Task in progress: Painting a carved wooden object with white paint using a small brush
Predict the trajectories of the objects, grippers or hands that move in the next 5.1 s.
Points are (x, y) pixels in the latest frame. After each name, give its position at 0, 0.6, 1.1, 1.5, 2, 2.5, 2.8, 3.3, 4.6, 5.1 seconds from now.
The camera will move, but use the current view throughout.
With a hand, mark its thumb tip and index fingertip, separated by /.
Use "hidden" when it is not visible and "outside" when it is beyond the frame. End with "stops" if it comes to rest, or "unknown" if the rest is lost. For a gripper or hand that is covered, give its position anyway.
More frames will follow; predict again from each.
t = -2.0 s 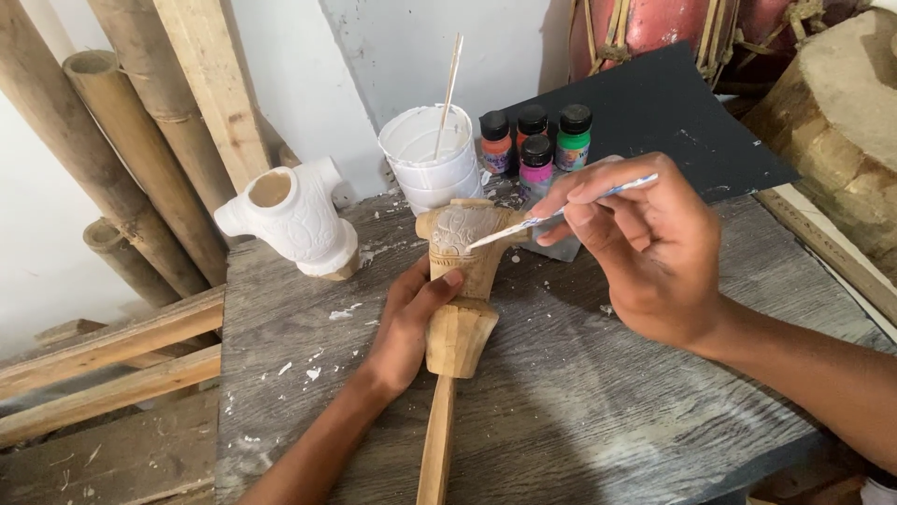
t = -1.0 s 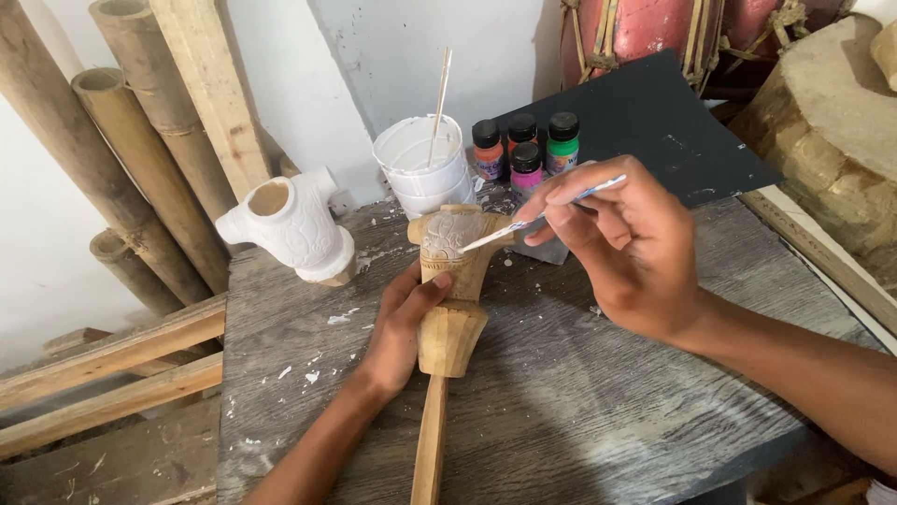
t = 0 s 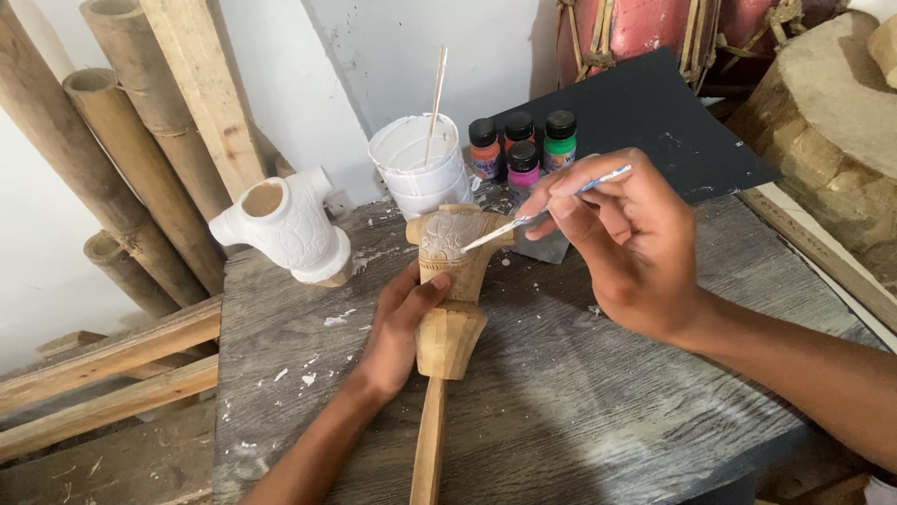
small blue-handled paintbrush: (547, 210) (552, 195) (550, 197) (542, 209) (541, 208) (548, 202) (544, 205) (550, 201) (539, 211) (537, 227)
left hand: (443, 279)/(464, 265) (444, 280)/(467, 267) (446, 281)/(469, 263) (449, 279)/(471, 262) (458, 280)/(469, 255) (476, 289)/(472, 259) (480, 296)/(473, 264) (474, 298)/(452, 246) (480, 295)/(468, 258) (481, 295)/(469, 261)
right hand: (563, 208)/(562, 198) (571, 204)/(562, 194) (568, 205)/(564, 189) (561, 211)/(559, 202) (557, 211)/(560, 202) (563, 203)/(554, 190) (556, 208)/(557, 199) (566, 199)/(560, 191) (550, 212)/(541, 203) (546, 231)/(544, 216)

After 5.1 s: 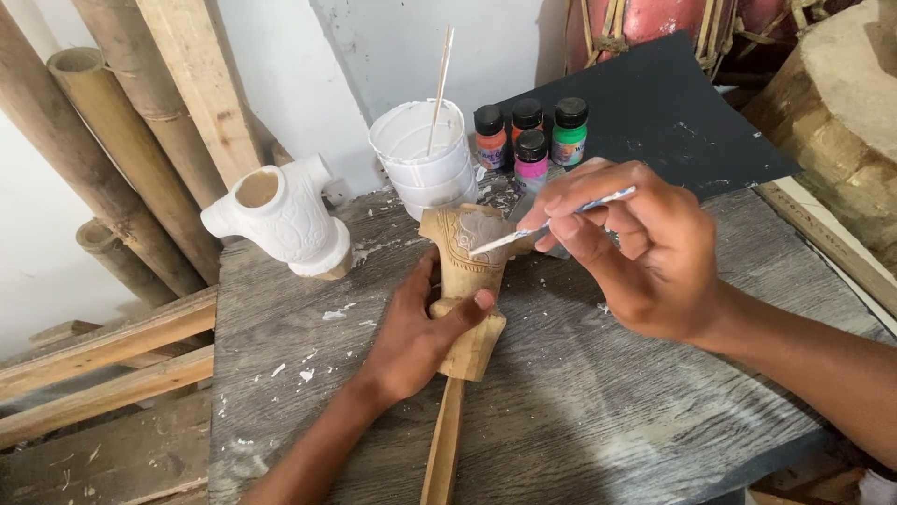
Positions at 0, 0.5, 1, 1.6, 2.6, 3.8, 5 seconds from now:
small blue-handled paintbrush: (554, 222) (554, 226) (561, 222) (564, 217) (410, 112) (499, 93) (543, 170)
left hand: (488, 292)/(474, 255) (486, 293)/(476, 252) (486, 291)/(476, 249) (487, 290)/(478, 254) (488, 299)/(479, 277) (490, 295)/(481, 266) (493, 300)/(471, 258)
right hand: (563, 226)/(561, 209) (565, 231)/(558, 214) (571, 222)/(570, 208) (572, 217)/(569, 207) (425, 131)/(413, 147) (524, 74)/(529, 74) (553, 164)/(561, 139)

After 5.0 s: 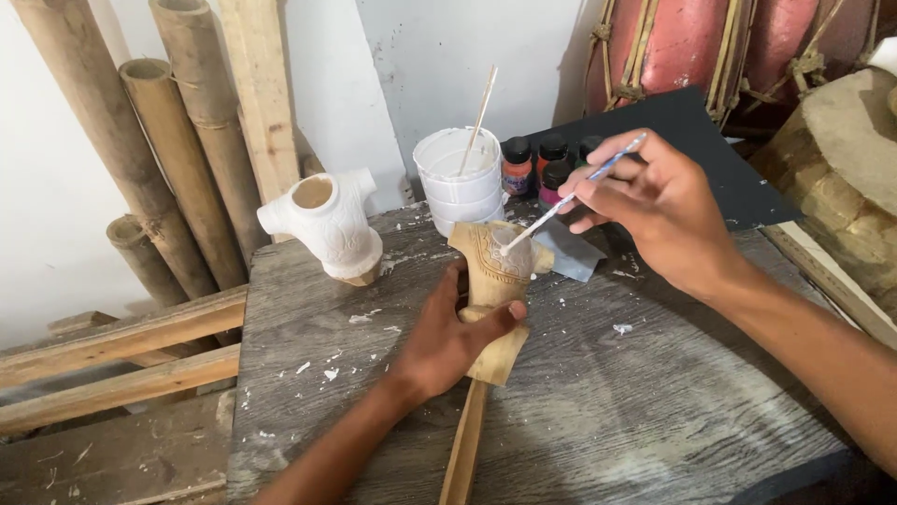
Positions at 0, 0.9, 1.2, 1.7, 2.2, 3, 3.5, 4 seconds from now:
small blue-handled paintbrush: (575, 194) (583, 201) (586, 204) (603, 200) (594, 200) (585, 203) (584, 204) (593, 199)
right hand: (585, 188)/(593, 167) (589, 207)/(604, 192) (587, 208)/(604, 194) (601, 199)/(622, 187) (595, 200)/(616, 188) (586, 206)/(598, 197) (585, 205)/(597, 195) (590, 201)/(605, 190)

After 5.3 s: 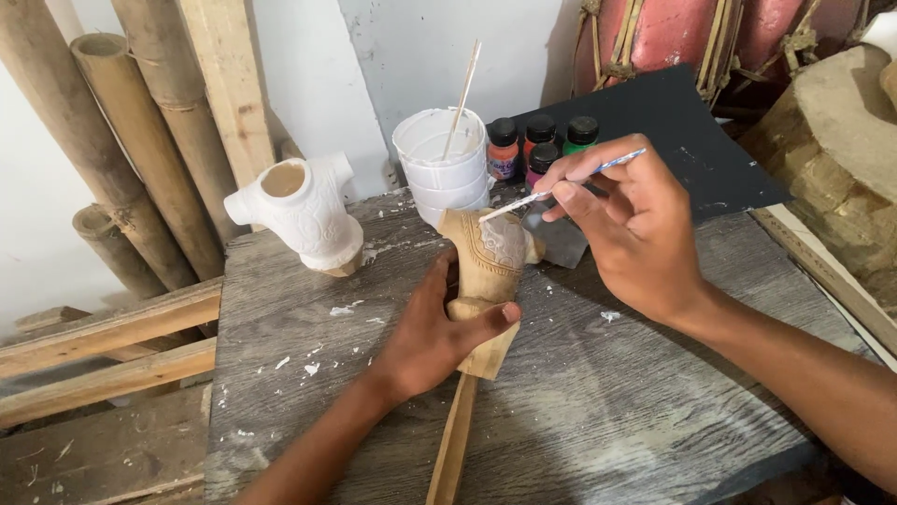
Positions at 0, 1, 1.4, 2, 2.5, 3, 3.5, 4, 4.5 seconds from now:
small blue-handled paintbrush: (563, 185) (565, 189) (566, 189) (555, 190) (553, 188) (550, 174) (555, 168) (552, 179) (549, 179)
right hand: (564, 190)/(571, 181) (566, 195)/(576, 183) (564, 194)/(570, 181) (553, 197)/(557, 181) (550, 190)/(555, 179) (544, 177)/(558, 159) (545, 171)/(561, 159) (543, 183)/(552, 169) (542, 180)/(549, 171)

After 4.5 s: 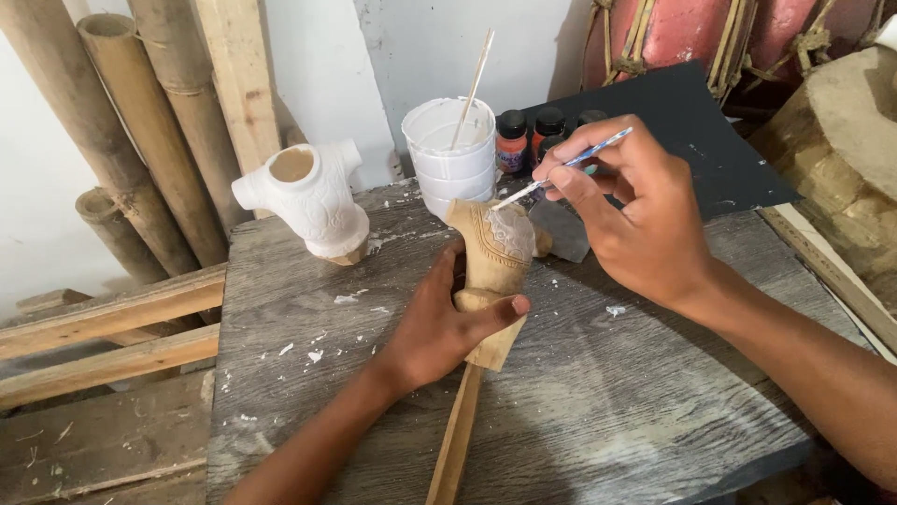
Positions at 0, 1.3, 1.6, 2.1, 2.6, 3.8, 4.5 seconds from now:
small blue-handled paintbrush: (562, 168) (559, 190) (563, 187) (559, 187) (559, 187) (574, 184) (569, 190)
right hand: (555, 169)/(562, 161) (555, 201)/(547, 160) (562, 192)/(550, 156) (556, 194)/(552, 162) (555, 195)/(552, 165) (569, 190)/(570, 167) (565, 199)/(561, 171)

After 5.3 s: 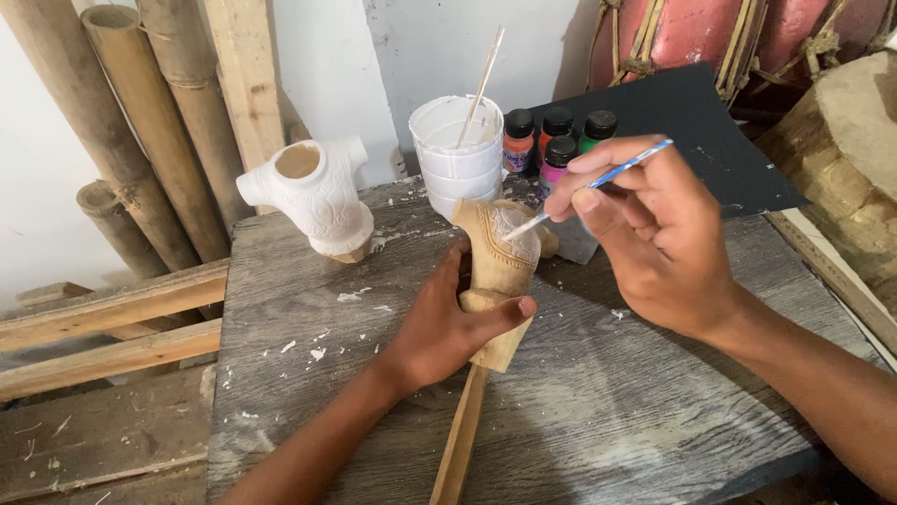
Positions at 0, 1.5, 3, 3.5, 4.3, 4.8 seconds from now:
right hand: (585, 197)/(581, 172) (590, 197)/(588, 171) (598, 190)/(599, 169) (590, 201)/(588, 183) stops

